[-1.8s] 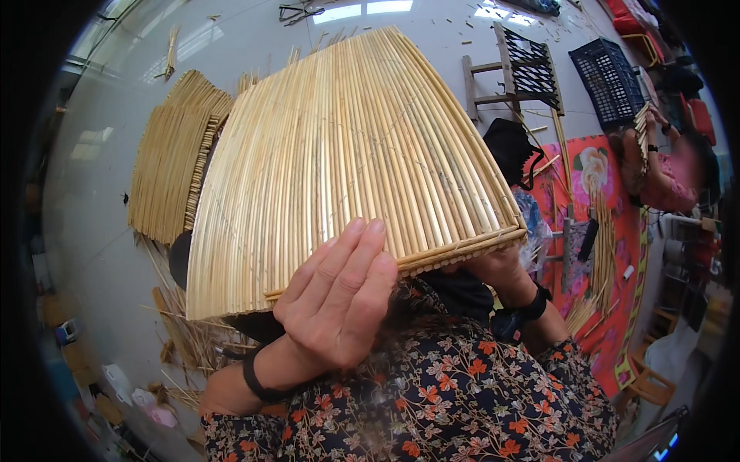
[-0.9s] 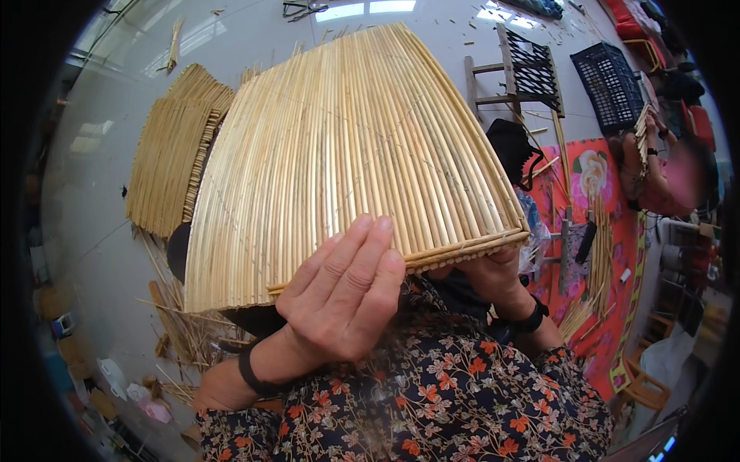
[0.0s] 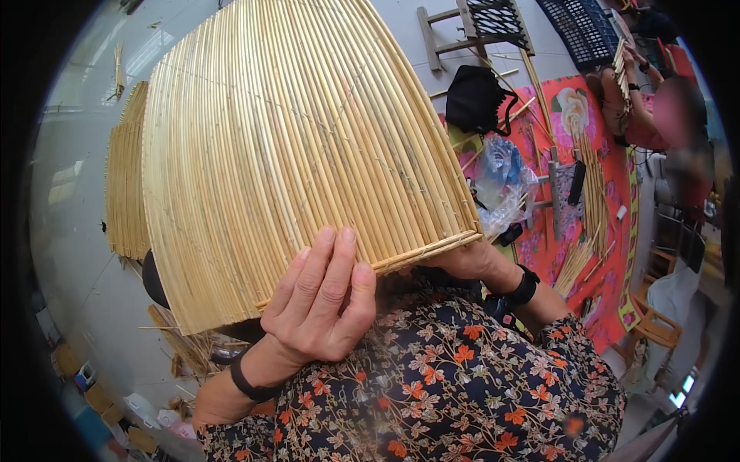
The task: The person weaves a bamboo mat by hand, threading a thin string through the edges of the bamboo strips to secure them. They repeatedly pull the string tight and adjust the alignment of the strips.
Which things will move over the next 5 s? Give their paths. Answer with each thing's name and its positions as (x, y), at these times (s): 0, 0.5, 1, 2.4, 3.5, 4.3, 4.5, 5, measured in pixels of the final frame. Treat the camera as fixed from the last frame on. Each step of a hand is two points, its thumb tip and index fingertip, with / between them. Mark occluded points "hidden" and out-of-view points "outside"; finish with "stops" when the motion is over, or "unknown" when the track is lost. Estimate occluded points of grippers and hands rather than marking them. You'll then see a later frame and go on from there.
bamboo mat with edge strips: (295, 144) (291, 145) (284, 147) (274, 149) (272, 140) (273, 140) (271, 141) (263, 161)
left hand: (362, 274)/(356, 273) (359, 273)/(356, 267) (360, 269)/(355, 259) (358, 261)/(357, 248) (368, 252)/(365, 241) (363, 252)/(365, 237) (364, 251)/(364, 236) (355, 254)/(359, 240)
right hand: (401, 258)/(395, 223) (401, 273)/(398, 211) (410, 259)/(392, 211) (404, 241)/(390, 211) (407, 223)/(397, 193) (408, 219)/(392, 175) (411, 222)/(386, 193) (423, 236)/(417, 222)

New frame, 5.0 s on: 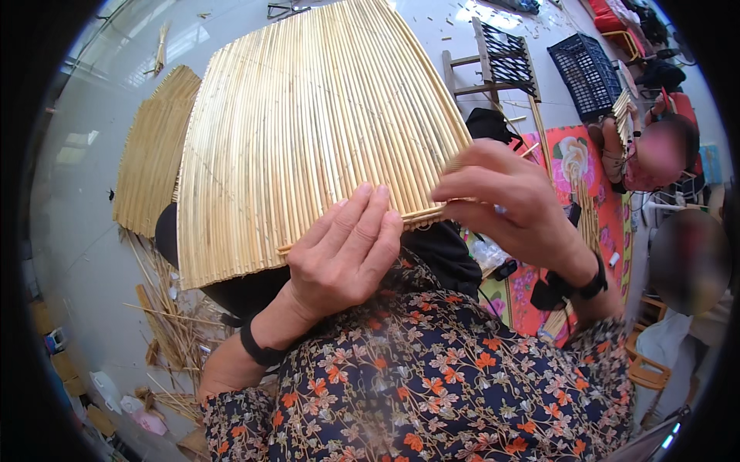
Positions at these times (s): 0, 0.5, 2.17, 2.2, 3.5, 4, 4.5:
bamboo mat with edge strips: (324, 133) (289, 143) (309, 149) stops
needle with thin string: hidden (403, 207) (390, 106) (390, 104) (427, 213) (424, 214) (420, 218)
left hand: (384, 227)/(390, 214) (391, 238)/(388, 216) (379, 231)/(387, 215) (378, 233)/(387, 215) (354, 239)/(359, 221) unknown
right hand: (448, 208)/(444, 196) (419, 222)/(420, 212) (382, 103)/(381, 123) (382, 107)/(380, 126) (453, 224)/(434, 211) (451, 221)/(432, 211) (457, 208)/(460, 192)

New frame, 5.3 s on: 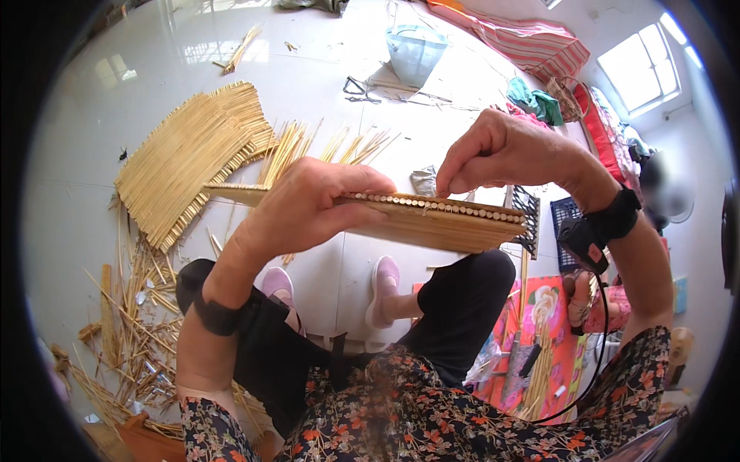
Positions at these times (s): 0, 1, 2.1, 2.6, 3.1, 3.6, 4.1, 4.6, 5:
bamboo mat with edge strips: (382, 215) (354, 236) (359, 238) (359, 238) (360, 231) (373, 230) (429, 278) (439, 289) (437, 279)
needle with thin string: (441, 198) (429, 233) (427, 231) (422, 241) hidden hidden hidden hidden hidden
left hand: (377, 216)/(388, 191) (379, 253)/(378, 229) (374, 247)/(380, 225) (378, 249)/(383, 228) (376, 240)/(384, 218) (373, 229)/(378, 207) (446, 305)/(452, 285) (439, 338)/(455, 322) (435, 333)/(450, 318)
right hand: (450, 187)/(438, 196) (445, 222)/(435, 223) (439, 224)/(437, 219) (434, 237)/(433, 237) (429, 254)/(403, 195) (418, 232)/(388, 174) (470, 329)/(467, 306) (446, 338)/(449, 320) (448, 331)/(447, 313)

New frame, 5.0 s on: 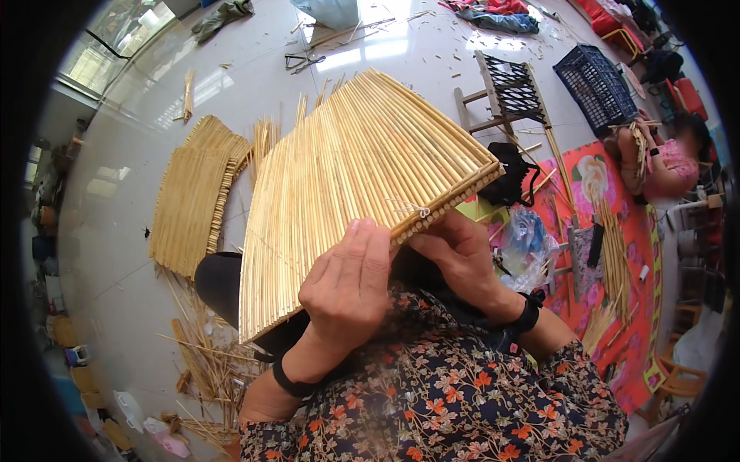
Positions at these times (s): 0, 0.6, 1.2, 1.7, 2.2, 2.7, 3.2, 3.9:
bamboo mat with edge strips: (347, 185) (346, 183) (353, 167) (327, 138) (326, 171) (322, 164) (321, 161) (313, 160)
small dark pliers: hidden hidden hidden (449, 249) (459, 240) (433, 253) (382, 205) (364, 183)
left hand: (387, 247)/(379, 222) (383, 236)/(376, 210) (344, 213)/(333, 189) (284, 225)/(265, 196) (311, 228)/(288, 201) (325, 204)/(305, 176) (318, 194)/(297, 167) (319, 201)/(298, 175)
right hand: (414, 239)/(402, 218) (406, 235)/(395, 213) (437, 211)/(430, 207) (455, 260)/(459, 252) (466, 239)/(460, 238) (431, 274)/(419, 245) (373, 213)/(363, 201) (357, 191)/(364, 185)

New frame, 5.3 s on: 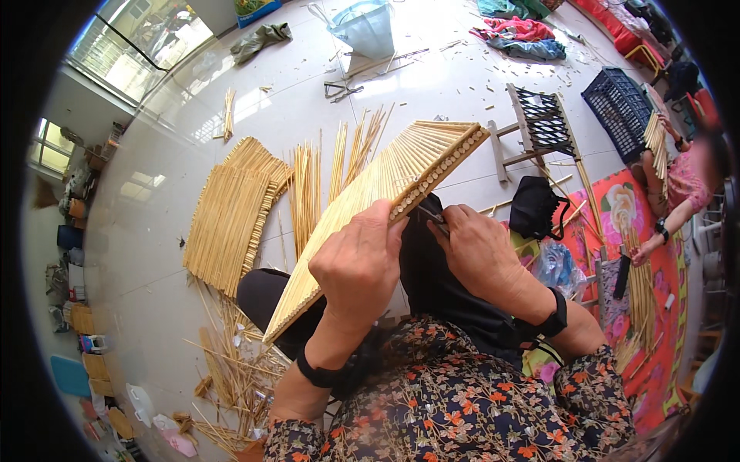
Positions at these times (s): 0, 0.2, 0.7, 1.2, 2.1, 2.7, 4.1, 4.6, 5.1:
bamboo mat with edge strips: (370, 194) (372, 195) (370, 196) (384, 190) (383, 190) (382, 189) (377, 184) (387, 173) (389, 178)
needle with thin string: (420, 208) (422, 207) (428, 208) hidden hidden hidden hidden hidden (399, 204)
small dark pliers: (435, 218) (437, 219) (441, 221) (435, 245) (416, 227) (415, 225) (450, 291) (494, 239) hidden
left hand: (398, 221)/(386, 198) (400, 219)/(387, 197) (404, 219)/(391, 199) (400, 221)/(385, 200) (398, 218)/(381, 199) (399, 218)/(382, 198) (379, 196)/(365, 176) (380, 198)/(363, 177) (384, 210)/(368, 186)
right hand: (430, 225)/(449, 227) (432, 225)/(450, 228) (434, 226)/(452, 232) (415, 256)/(409, 254) (394, 240)/(387, 233) (395, 236)/(386, 242) (436, 308)/(417, 287) (484, 248)/(487, 249) (483, 278)/(490, 272)

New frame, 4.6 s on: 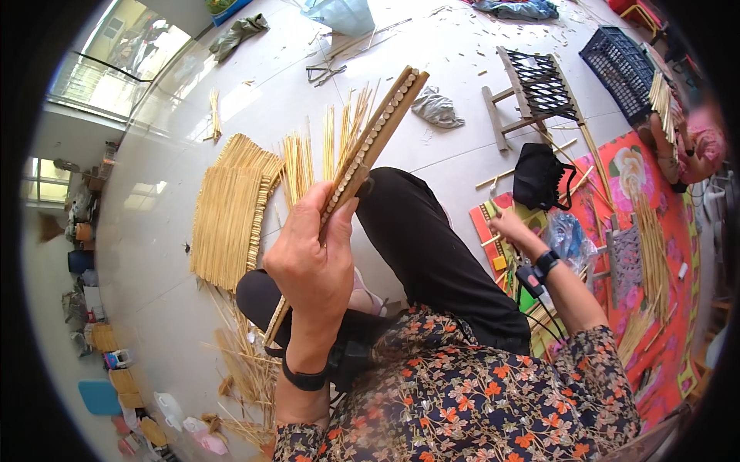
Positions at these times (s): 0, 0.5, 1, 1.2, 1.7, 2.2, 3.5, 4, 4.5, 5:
bamboo mat with edge strips: (353, 173) (356, 179) (357, 183) (351, 182) (341, 184) (346, 186) (351, 208) (339, 209) (319, 224) (315, 220)
needle with thin string: hidden (369, 206) (380, 212) (385, 211) (396, 213) (417, 256) (459, 312) (455, 299) (445, 304) (461, 289)
left hand: (349, 201)/(327, 182) (354, 214)/(332, 192) (360, 214)/(340, 193) (363, 220)/(342, 200) (372, 221)/(350, 200) (389, 245)/(380, 221) (357, 309)/(348, 290) (358, 312)/(346, 283) (360, 318)/(339, 292) (362, 322)/(335, 295)
right hand: (486, 223)/(489, 224) (488, 252)/(495, 246) (390, 220)/(376, 193) (391, 223)/(382, 199) (396, 205)/(392, 202) (421, 244)/(418, 249) (451, 285)/(450, 289) (451, 278)/(449, 283) (439, 277)/(438, 280) (449, 241)/(461, 251)

